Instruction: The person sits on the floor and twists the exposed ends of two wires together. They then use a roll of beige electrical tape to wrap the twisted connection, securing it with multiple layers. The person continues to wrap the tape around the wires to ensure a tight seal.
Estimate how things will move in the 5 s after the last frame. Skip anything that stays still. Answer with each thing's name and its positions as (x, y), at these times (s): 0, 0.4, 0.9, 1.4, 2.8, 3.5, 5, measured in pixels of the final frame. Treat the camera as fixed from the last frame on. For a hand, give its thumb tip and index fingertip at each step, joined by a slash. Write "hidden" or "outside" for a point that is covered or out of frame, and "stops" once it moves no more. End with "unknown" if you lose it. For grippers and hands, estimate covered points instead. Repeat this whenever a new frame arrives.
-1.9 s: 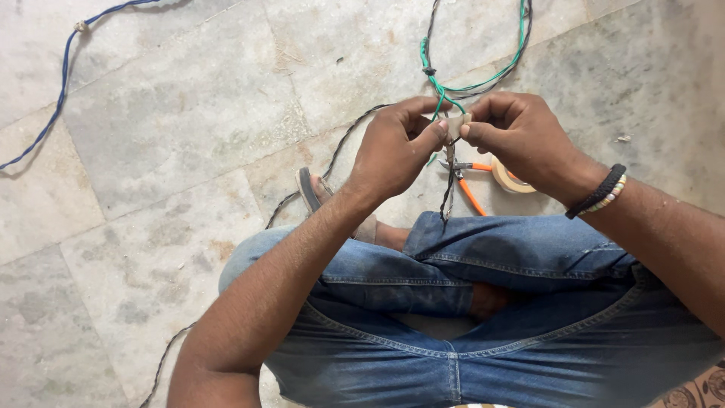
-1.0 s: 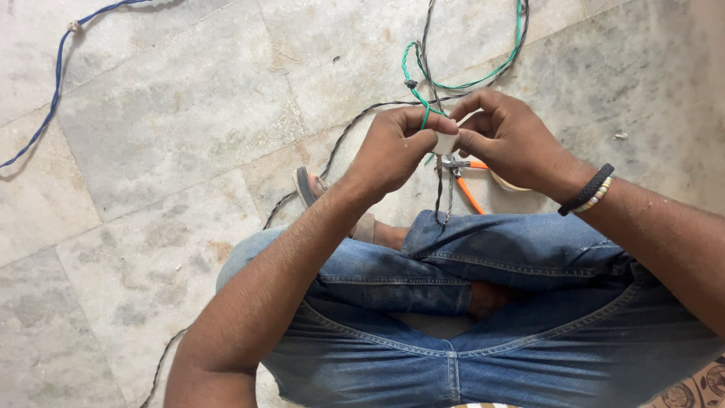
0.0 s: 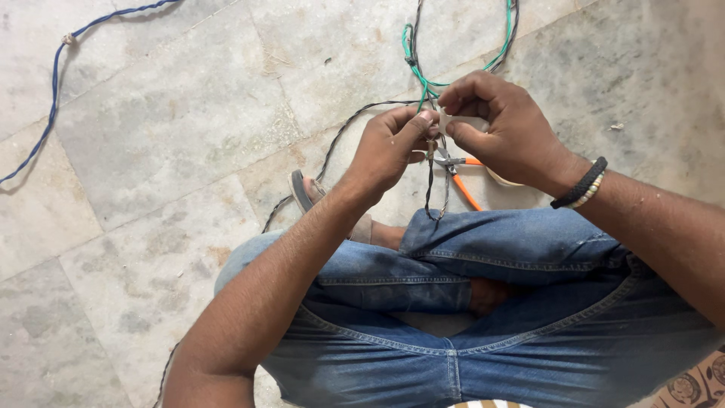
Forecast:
left hand: (425, 117)/(436, 121) (440, 129)/(453, 131) (437, 125)/(446, 121) (438, 123)/(444, 112) (437, 132)/(437, 117) (423, 115)/(428, 108) (438, 131)/(421, 132)
right hand: (449, 127)/(447, 107) (454, 122)/(453, 92) (459, 127)/(451, 87) (471, 120)/(459, 76) (444, 126)/(442, 122) (459, 103)/(434, 114) (448, 120)/(437, 111)

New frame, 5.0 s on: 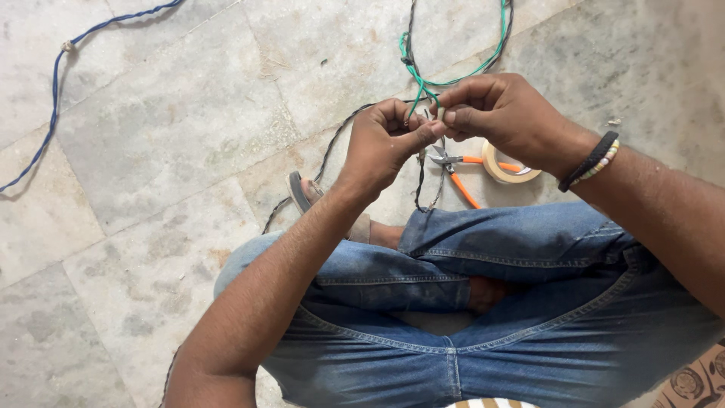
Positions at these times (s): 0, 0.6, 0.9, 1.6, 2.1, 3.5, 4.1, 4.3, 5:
left hand: (438, 127)/(421, 128) (431, 118)/(439, 122) (432, 119)/(438, 115) (435, 118)/(418, 99) (430, 123)/(435, 114) (416, 97)/(427, 96) (431, 114)/(430, 105) (425, 108)/(422, 102) (429, 110)/(423, 116)
right hand: (447, 116)/(437, 107) (447, 122)/(448, 115) (454, 101)/(474, 89) (445, 116)/(439, 124) (451, 107)/(442, 113) (454, 101)/(437, 110) (448, 108)/(438, 120) (448, 105)/(457, 97) (436, 129)/(438, 139)

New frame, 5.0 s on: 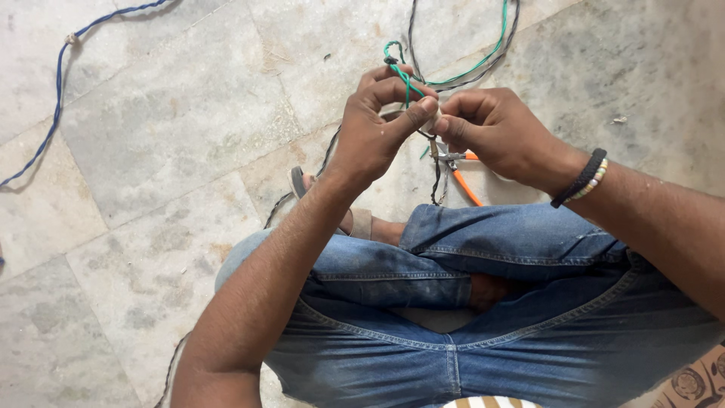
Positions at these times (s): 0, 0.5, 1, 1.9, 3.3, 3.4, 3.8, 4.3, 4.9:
green and black twisted wires: (428, 102) (432, 101) (431, 103) (434, 109) (437, 102) (431, 100) (437, 102) (441, 100) (442, 97)
left hand: (430, 106)/(424, 112) (433, 121)/(433, 112) (431, 115)/(428, 126) (432, 118)/(450, 127) (440, 115)/(437, 117) (435, 112)/(432, 115) (438, 114)/(436, 115) (430, 107)/(433, 104) (432, 109)/(435, 119)
right hand: (437, 126)/(439, 136) (449, 114)/(438, 122) (440, 115)/(444, 112) (434, 139)/(447, 110) (453, 110)/(457, 100) (452, 116)/(458, 105) (448, 124)/(445, 120) (455, 109)/(448, 114) (448, 114)/(451, 112)

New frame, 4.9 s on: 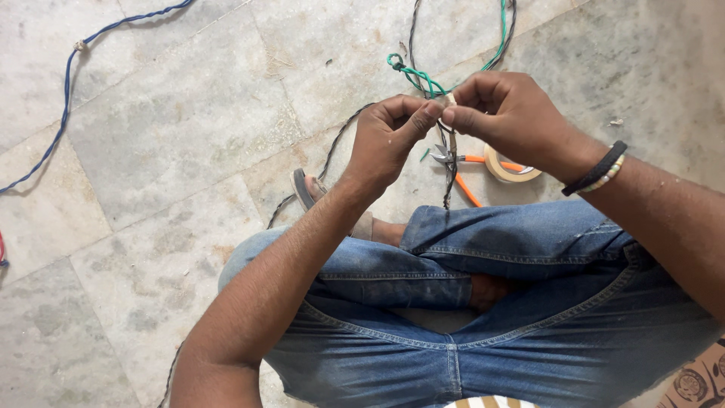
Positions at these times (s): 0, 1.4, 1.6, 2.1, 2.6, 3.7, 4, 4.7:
green and black twisted wires: (444, 99) (417, 91) (423, 92) (418, 86) (420, 91) (423, 87) (426, 92) (426, 94)
roll of beige tape: (513, 161) (511, 150) (497, 146) (457, 104) (451, 91) (458, 107) (466, 106) hidden
left hand: (434, 109)/(437, 120) (405, 87)/(411, 87) (407, 93)/(411, 89) (414, 89)/(418, 81) (434, 111)/(428, 88) (446, 122)/(435, 110) (443, 123)/(433, 116) (433, 118)/(423, 114)
right hand: (449, 115)/(453, 113) (495, 181)/(512, 169) (488, 147)/(500, 150) (474, 119)/(456, 94) (455, 131)/(448, 105) (454, 141)/(454, 118) (457, 144)/(457, 120) (459, 121)/(446, 109)

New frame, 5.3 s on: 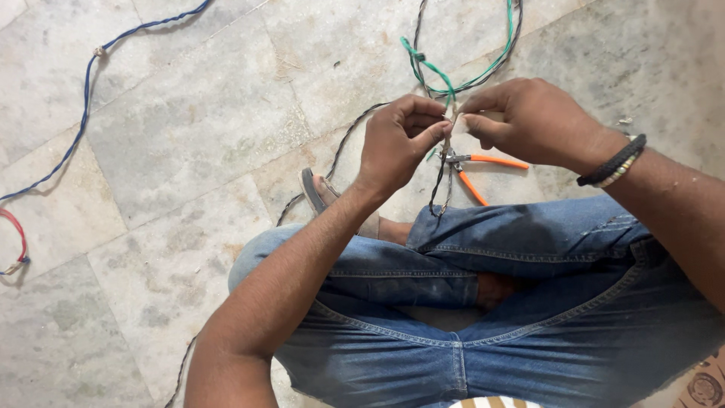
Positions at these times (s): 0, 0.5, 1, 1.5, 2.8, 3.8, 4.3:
green and black twisted wires: (451, 107) (453, 110) (445, 108) (445, 111) (435, 105) (419, 94) (431, 96)
roll of beige tape: hidden hidden hidden hidden hidden (509, 122) (506, 159)
left hand: (450, 125)/(441, 112) (455, 127)/(450, 117) (443, 114)/(444, 116) (439, 119)/(437, 114) (429, 110)/(428, 111) (411, 107)/(410, 102) (422, 102)/(434, 101)
right hand: (467, 124)/(465, 116) (456, 115)/(460, 126) (458, 121)/(453, 116) (453, 121)/(457, 118) (484, 116)/(476, 105) (510, 115)/(507, 92) (476, 72)/(443, 101)

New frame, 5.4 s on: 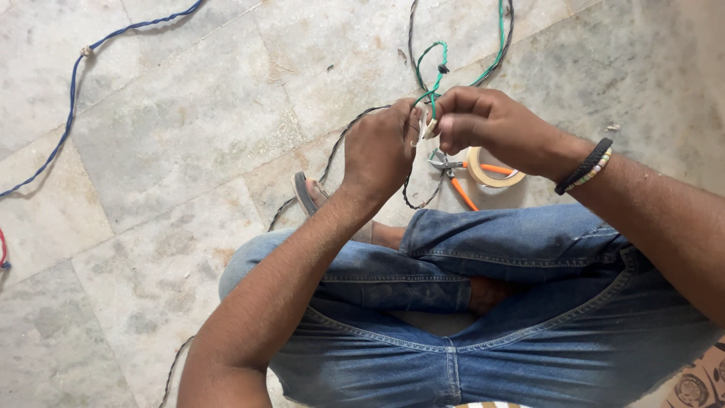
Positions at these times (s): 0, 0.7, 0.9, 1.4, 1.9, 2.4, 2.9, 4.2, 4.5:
green and black twisted wires: (431, 116) (437, 115) (440, 116) (449, 112) (447, 110) (453, 109) (448, 108) (444, 112) (442, 112)
left hand: (420, 110)/(417, 112) (428, 122)/(430, 102) (428, 125)/(412, 85) (428, 117)/(430, 111) (437, 126)/(429, 102) (435, 118)/(425, 94) (440, 124)/(433, 127) (432, 120)/(436, 119) (443, 124)/(439, 124)
right hand: (446, 122)/(434, 127) (434, 128)/(441, 111) (436, 135)/(434, 101) (452, 114)/(442, 110) (450, 120)/(450, 119) (458, 112)/(454, 109) (451, 115)/(455, 118) (444, 127)/(451, 121) (445, 129)/(447, 122)

